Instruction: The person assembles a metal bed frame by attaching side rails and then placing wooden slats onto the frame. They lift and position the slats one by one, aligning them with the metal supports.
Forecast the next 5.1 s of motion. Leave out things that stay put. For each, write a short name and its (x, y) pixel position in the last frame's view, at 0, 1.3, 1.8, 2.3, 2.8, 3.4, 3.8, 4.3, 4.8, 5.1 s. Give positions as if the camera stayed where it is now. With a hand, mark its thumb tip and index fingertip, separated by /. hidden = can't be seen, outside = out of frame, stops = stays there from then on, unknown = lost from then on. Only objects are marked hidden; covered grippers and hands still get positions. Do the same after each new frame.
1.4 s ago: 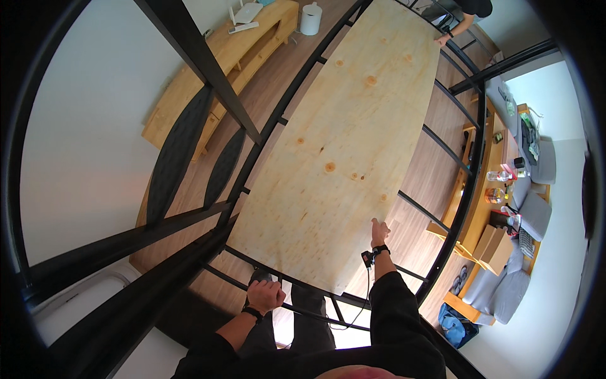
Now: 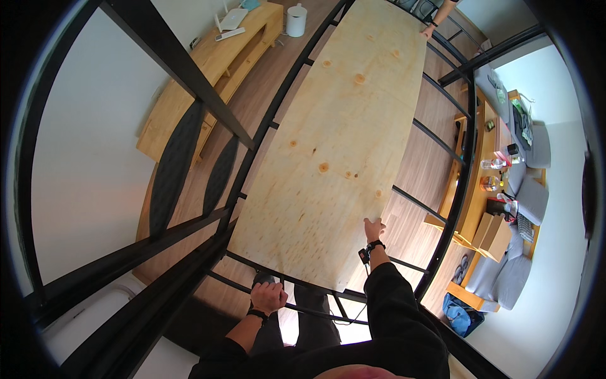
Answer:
light plywood bed board: (333, 140) (332, 140) (332, 140) (332, 139) (304, 217) (301, 228) (302, 223) (320, 170) (339, 151) (343, 142)
left hand: (281, 290)/(278, 292) (280, 289)/(277, 292) (279, 289)/(276, 292) (279, 290)/(276, 292) (277, 286)/(273, 291) (278, 261)/(268, 221) (273, 262)/(259, 224) (269, 256)/(257, 221) (273, 279)/(265, 275) (281, 283)/(275, 285)
right hand: (364, 220)/(377, 220) (363, 222)/(377, 220) (362, 222)/(377, 220) (362, 223)/(376, 219) (355, 248)/(370, 237) (336, 278)/(342, 269) (337, 278)/(346, 271) (333, 281)/(339, 275) (336, 286)/(336, 290) (334, 275)/(331, 277)

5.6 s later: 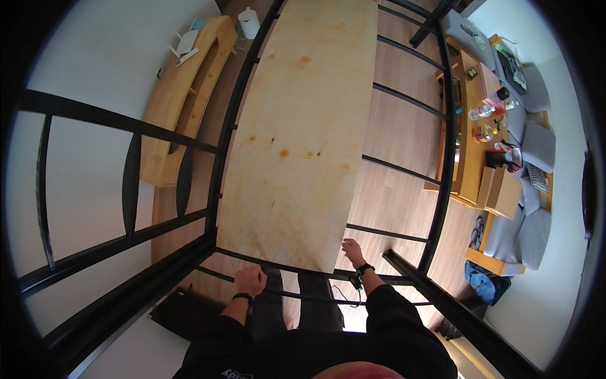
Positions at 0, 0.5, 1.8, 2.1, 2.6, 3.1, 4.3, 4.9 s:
light plywood bed board: (300, 125) (299, 126) (293, 140) (292, 140) (295, 139) (304, 127) (285, 137) (280, 124)
left hand: (262, 272)/(258, 275) (263, 274)/(260, 276) (275, 276)/(271, 274) (278, 278)/(272, 277) (280, 281)/(274, 280) (271, 275)/(268, 277) stops
right hand: (342, 244)/(343, 241) (333, 235)/(337, 231) (221, 214)/(224, 218) (210, 216)/(214, 219) (220, 217)/(218, 219) (336, 208)/(348, 202) (336, 244)/(337, 234) (328, 230)/(341, 238)

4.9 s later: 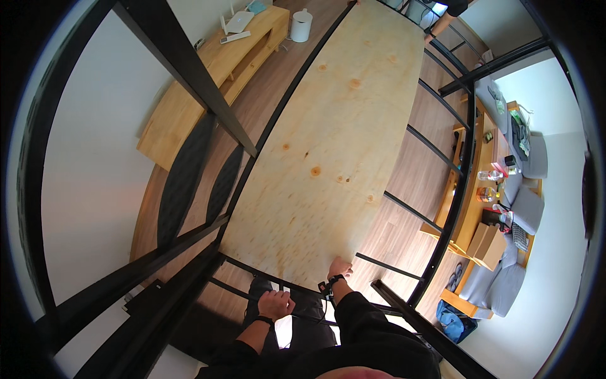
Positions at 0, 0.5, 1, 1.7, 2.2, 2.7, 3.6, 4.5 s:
left hand: (289, 298)/(285, 300) (284, 298)/(282, 298) (281, 296)/(278, 296) (274, 284)/(276, 282) (239, 334)/(232, 332) (269, 364)/(264, 362) outside/(245, 376) unknown
right hand: (339, 256)/(347, 265) (333, 256)/(345, 264) (353, 263)/(354, 260) (389, 319)/(384, 317) (396, 368)/(393, 363) outside outside unknown

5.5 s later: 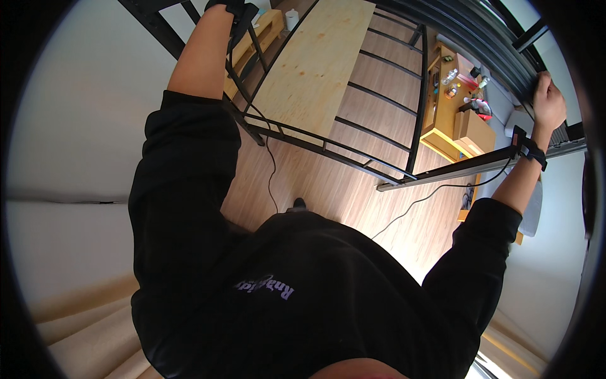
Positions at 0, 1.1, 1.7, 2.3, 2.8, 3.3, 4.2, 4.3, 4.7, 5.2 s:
right hand: (541, 69)/(542, 77) (540, 67)/(538, 82) (538, 67)/(533, 82) (534, 65)/(534, 80) (562, 195)/(566, 180) (556, 160)/(565, 154) (549, 137)/(556, 137) stops

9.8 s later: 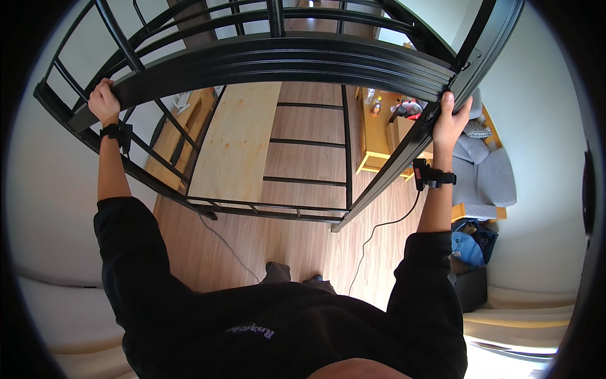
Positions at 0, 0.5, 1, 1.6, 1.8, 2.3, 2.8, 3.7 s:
left hand: (104, 83)/(111, 81) (103, 82)/(110, 78) (103, 82)/(110, 78) (104, 83)/(110, 79) (104, 82)/(110, 78) (103, 81)/(109, 77) (100, 84)/(107, 78) (258, 151)/(252, 144)
right hand: (448, 90)/(453, 87) (444, 87)/(450, 85) (441, 85)/(449, 82) (438, 83)/(445, 78) (437, 83)/(445, 77) (432, 80)/(441, 76) (426, 77)/(434, 74) (448, 167)/(442, 167)

